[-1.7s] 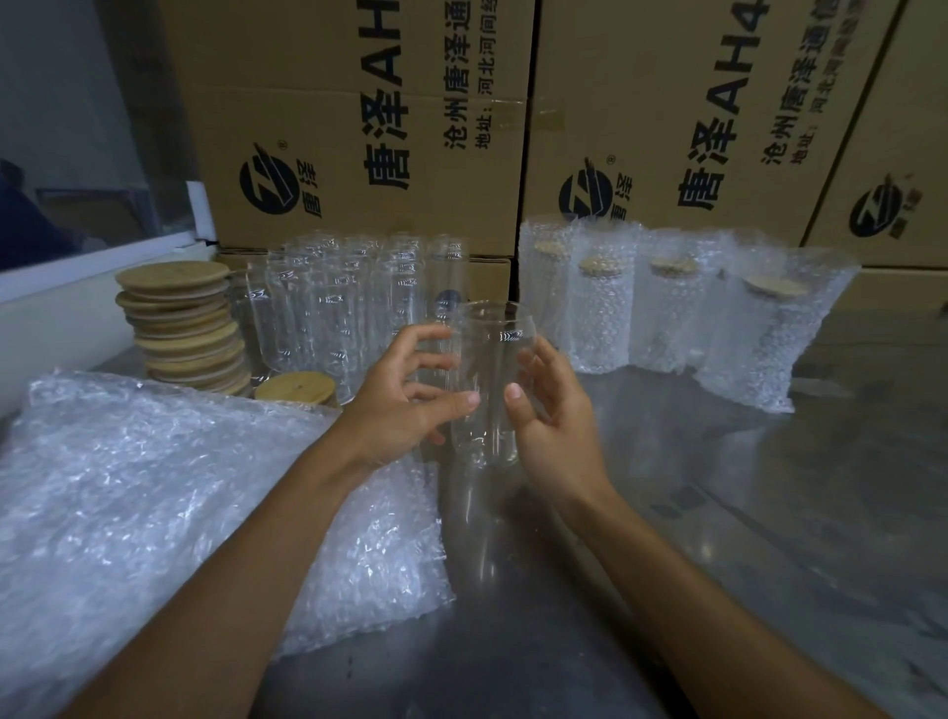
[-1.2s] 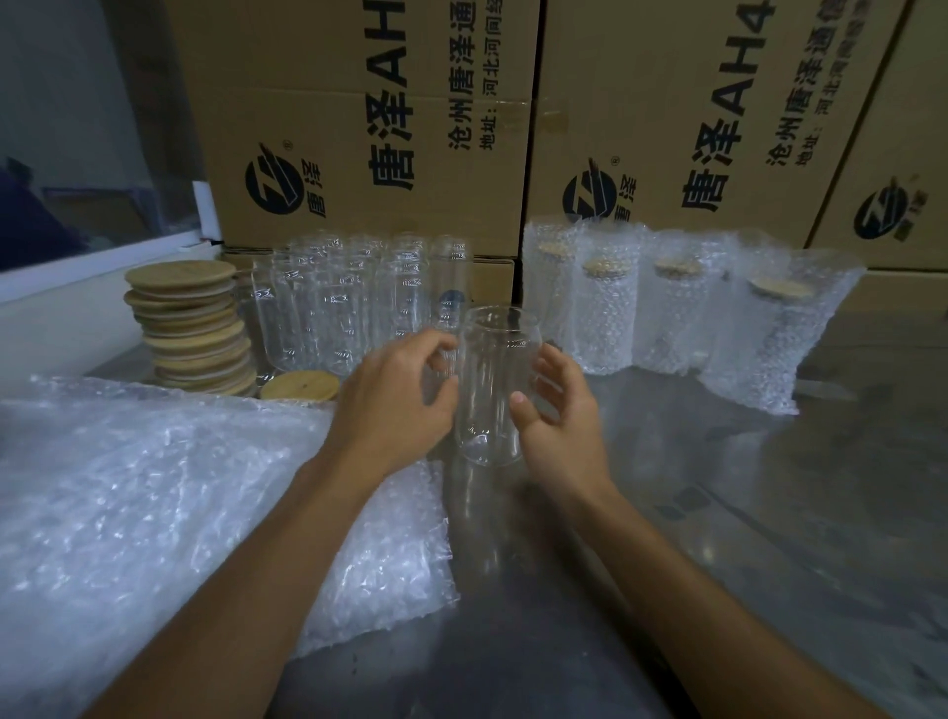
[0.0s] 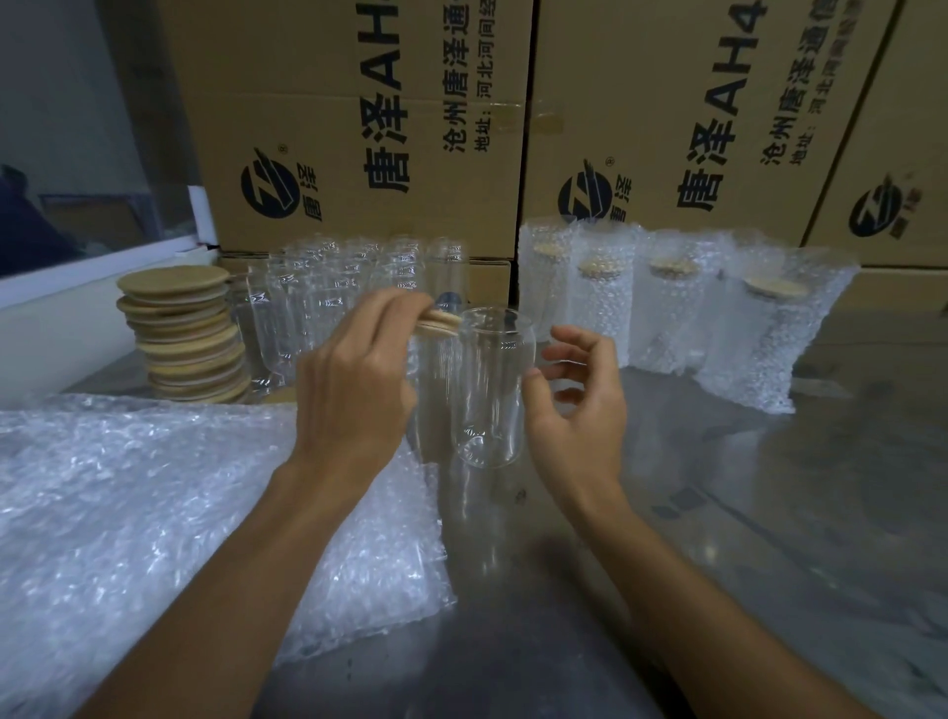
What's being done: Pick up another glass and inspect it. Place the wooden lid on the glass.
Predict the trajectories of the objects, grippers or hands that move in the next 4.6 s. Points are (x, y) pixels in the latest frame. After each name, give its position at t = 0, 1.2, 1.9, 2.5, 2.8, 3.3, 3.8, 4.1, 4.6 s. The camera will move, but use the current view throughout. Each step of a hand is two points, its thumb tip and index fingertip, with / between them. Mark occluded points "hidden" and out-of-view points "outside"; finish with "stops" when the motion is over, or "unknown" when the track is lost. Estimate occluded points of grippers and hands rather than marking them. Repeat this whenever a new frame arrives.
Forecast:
clear drinking glass: (493, 385) (469, 375) (469, 382) (470, 385) (481, 392) (479, 386) (484, 388) (502, 402) (537, 382)
round wooden lid: (427, 320) (538, 373) (507, 346) (512, 357) (519, 365) (520, 361) (514, 347) (505, 334) (545, 315)
bubble wrap pouch: (237, 504) (237, 504) (237, 504) (237, 504) (237, 504) (237, 504) (237, 504) (237, 504) (275, 505)
left hand: (376, 340)/(416, 301) (503, 418)/(457, 323) (502, 421)/(463, 320) (504, 428)/(467, 320) (497, 436)/(477, 325) (513, 433)/(483, 322) (526, 432)/(476, 332) (528, 431)/(483, 338) (340, 419)/(326, 402)
right hand: (529, 365)/(550, 330) (543, 352)/(524, 356) (500, 360)/(515, 322) (504, 362)/(521, 344) (505, 357)/(523, 367) (501, 368)/(532, 327) (499, 353)/(534, 315) (471, 374)/(521, 322) (525, 370)/(575, 346)

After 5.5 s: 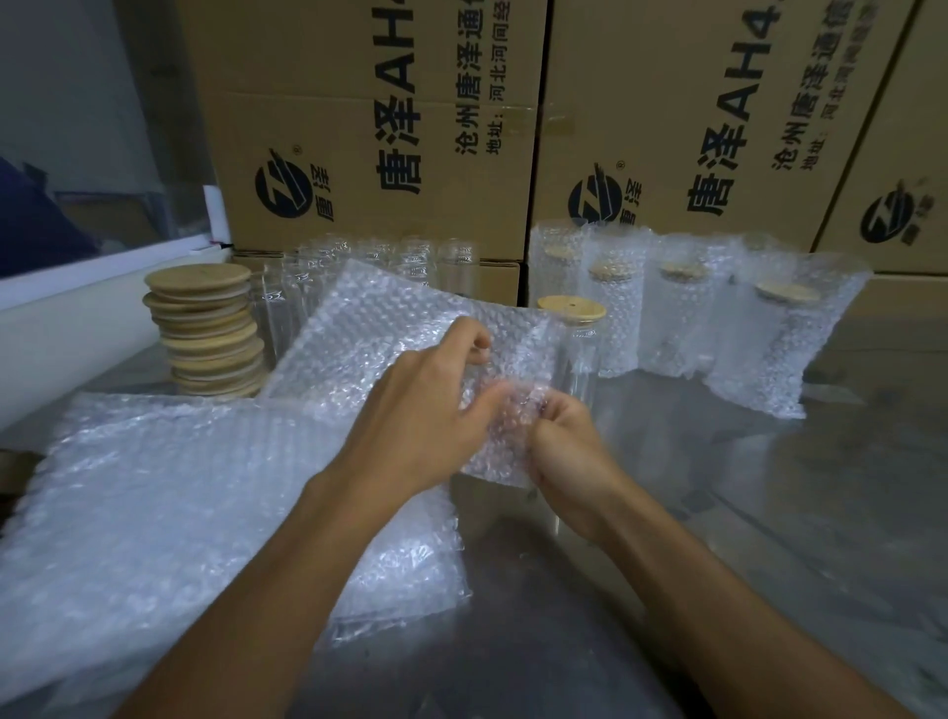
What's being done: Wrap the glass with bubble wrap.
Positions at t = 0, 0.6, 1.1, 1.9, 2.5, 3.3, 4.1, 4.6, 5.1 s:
clear drinking glass: (570, 374) (570, 374) (570, 374) (602, 341) (559, 362) (491, 414) (478, 409) (502, 392) (482, 402)
round wooden lid: (572, 307) (572, 307) (572, 307) (669, 335) (619, 328) (521, 411) (493, 425) (520, 383) (481, 369)
bubble wrap pouch: (415, 356) (432, 403) (435, 401) (443, 412) (447, 413) (461, 408) (463, 386) (494, 384) (493, 391)
left hand: (515, 383)/(492, 350) (461, 398)/(461, 407) (422, 372)/(432, 390) (443, 376)/(449, 399) (448, 375)/(450, 398) (458, 363)/(463, 372) (445, 386)/(438, 416) (465, 340)/(466, 353) (546, 420)/(456, 297)
right hand: (499, 419)/(477, 406) (478, 409)/(474, 433) (569, 375)/(601, 372) (604, 342)/(562, 350) (515, 401)/(537, 368) (471, 480)/(498, 371) (496, 409)/(517, 380) (552, 356)/(555, 342) (555, 337)/(550, 303)

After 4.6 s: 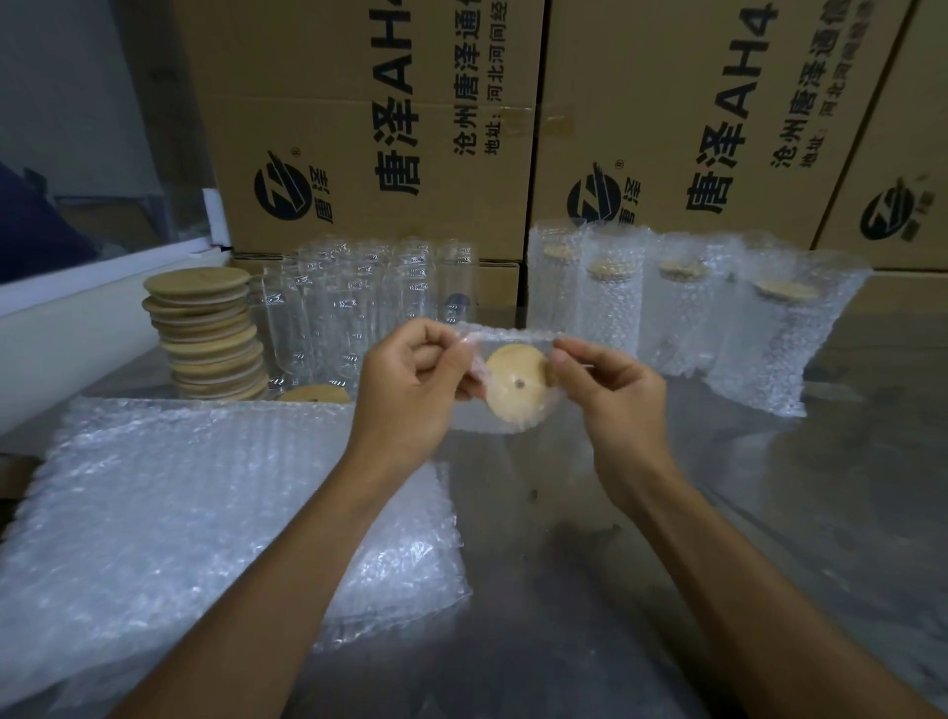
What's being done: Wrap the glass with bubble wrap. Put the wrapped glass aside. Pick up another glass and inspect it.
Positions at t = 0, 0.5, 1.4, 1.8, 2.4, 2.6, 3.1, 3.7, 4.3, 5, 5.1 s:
clear drinking glass: (501, 393) (481, 403) (474, 426) (479, 425) (492, 399) (500, 374) (534, 285) (545, 310) stops
round wooden lid: (518, 384) (479, 371) (453, 348) (472, 353) (478, 333) (497, 304) (535, 230) (544, 265) stops
bubble wrap pouch: (492, 385) (491, 393) (482, 419) (483, 413) (494, 387) (504, 362) (535, 277) (547, 300) stops
left hand: (463, 342)/(465, 355) (544, 422)/(454, 299) (492, 344)/(475, 313) (467, 341)/(474, 293) (552, 375)/(458, 292) (549, 337)/(479, 278) (568, 251)/(500, 213) (575, 290)/(512, 257) (474, 355)/(460, 349) (443, 356)/(426, 370) (444, 356)/(425, 373)
right hand: (550, 357)/(554, 343) (553, 338)/(548, 304) (466, 473)/(480, 381) (461, 455)/(475, 365) (458, 479)/(485, 388) (463, 465)/(497, 388) (496, 401)/(522, 382) (495, 393)/(517, 388) (494, 393)/(519, 390) (392, 320)/(397, 265) (400, 314)/(405, 281)

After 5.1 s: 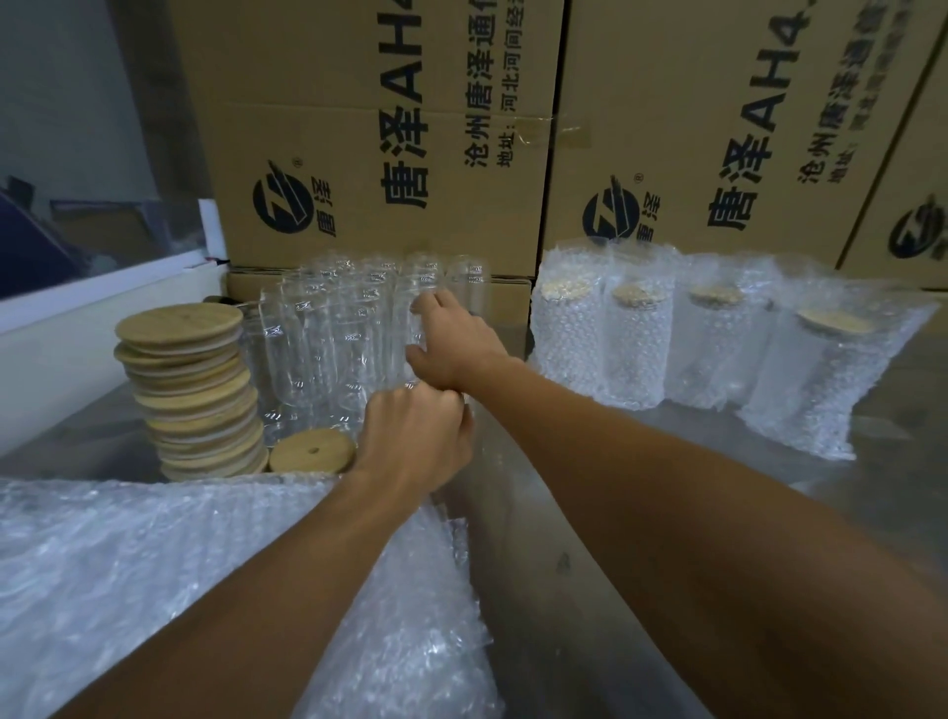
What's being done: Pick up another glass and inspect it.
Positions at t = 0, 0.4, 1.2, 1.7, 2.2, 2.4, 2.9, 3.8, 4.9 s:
clear drinking glass: (419, 338) (458, 362) (545, 418) (552, 443) (554, 437) (563, 444) (543, 430) (561, 424) (573, 432)
left hand: (461, 395)/(439, 413) (481, 412)/(457, 416) (577, 435)/(504, 381) (582, 473)/(510, 396) (546, 463)/(490, 399) (556, 486)/(526, 395) (572, 463)/(488, 404) (586, 460)/(507, 393) (551, 423)/(514, 380)
right hand: (411, 345)/(416, 307) (457, 350)/(471, 380) (521, 424)/(543, 343) (594, 388)/(573, 412) (540, 423)/(566, 395) (587, 408)/(590, 408) (592, 403)/(569, 398) (600, 394)/(585, 383) (638, 393)/(597, 388)

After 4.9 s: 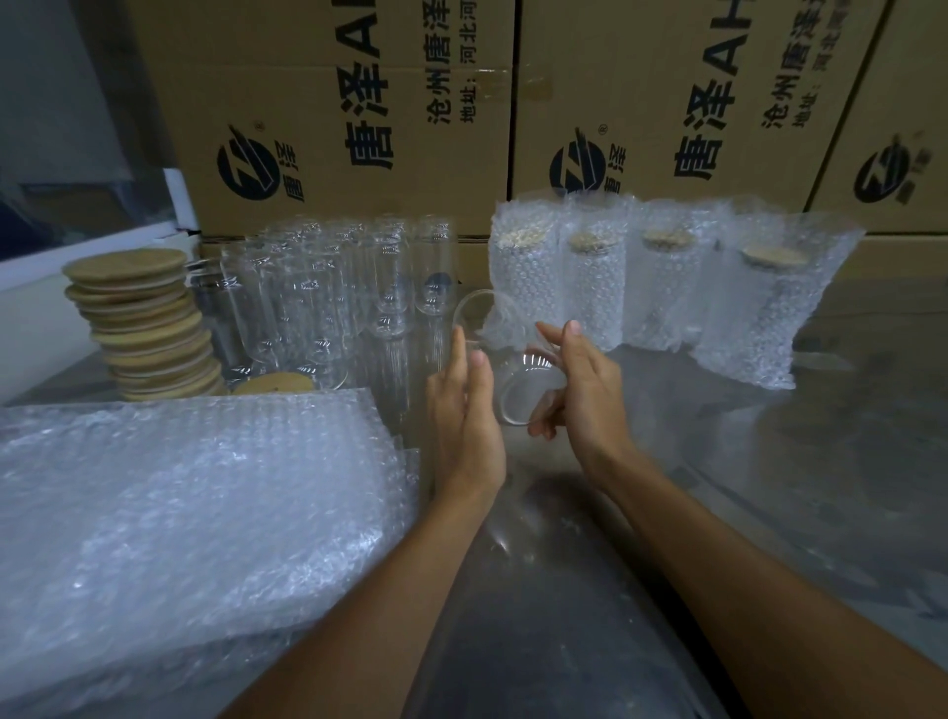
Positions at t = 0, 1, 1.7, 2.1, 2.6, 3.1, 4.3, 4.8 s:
clear drinking glass: (507, 357) (490, 315) (510, 319) (491, 329) (496, 329) (488, 336) (496, 332) (528, 355)
left hand: (481, 346)/(458, 317) (486, 365)/(456, 326) (531, 362)/(455, 308) (530, 371)/(455, 308) (522, 377)/(438, 323) (525, 378)/(462, 305) (509, 351)/(467, 322) (513, 360)/(485, 323)
right hand: (571, 322)/(537, 321) (537, 303)/(531, 263) (500, 318)/(540, 288) (565, 297)/(540, 313) (553, 305)/(530, 288) (569, 305)/(546, 301) (525, 330)/(529, 280) (554, 305)/(560, 274)

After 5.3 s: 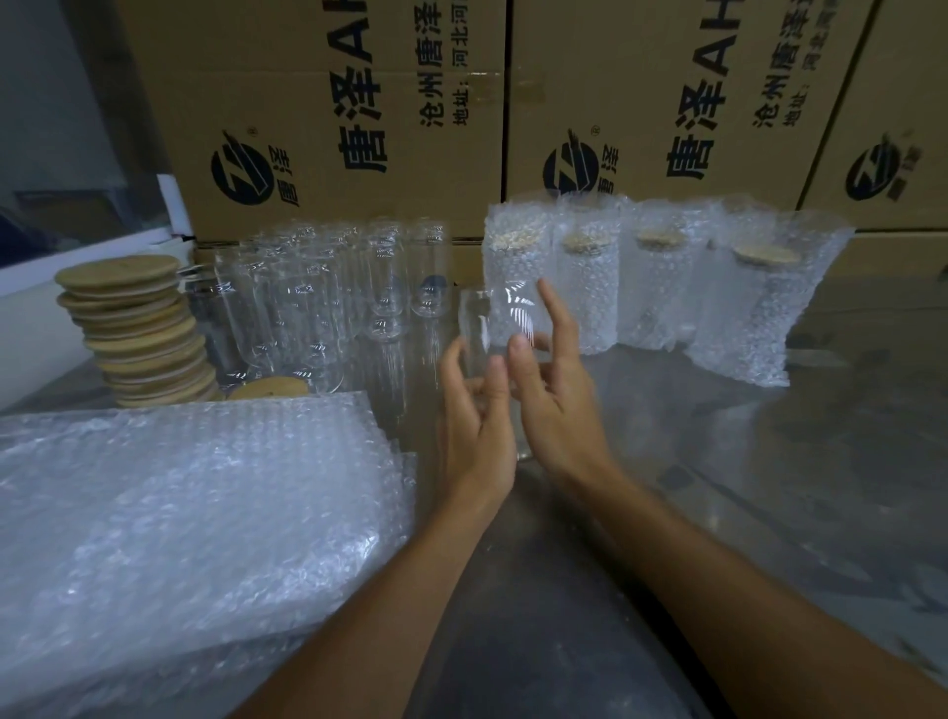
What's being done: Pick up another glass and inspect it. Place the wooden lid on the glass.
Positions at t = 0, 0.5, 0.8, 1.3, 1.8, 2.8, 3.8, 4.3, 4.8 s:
clear drinking glass: (501, 368) (521, 386) (504, 372) (504, 389) (491, 384) (489, 368) (476, 361) stops
left hand: (502, 358)/(475, 331) (478, 357)/(511, 353) (488, 353)/(461, 318) (491, 347)/(455, 316) (488, 357)/(446, 314) (517, 370)/(447, 316) (406, 300)/(404, 312) (323, 393)/(306, 380) (326, 387)/(349, 366)
right hand: (512, 336)/(539, 276) (543, 325)/(485, 355) (502, 333)/(534, 288) (529, 336)/(506, 335) (494, 336)/(513, 321) (503, 333)/(514, 310) (473, 404)/(509, 353) stops

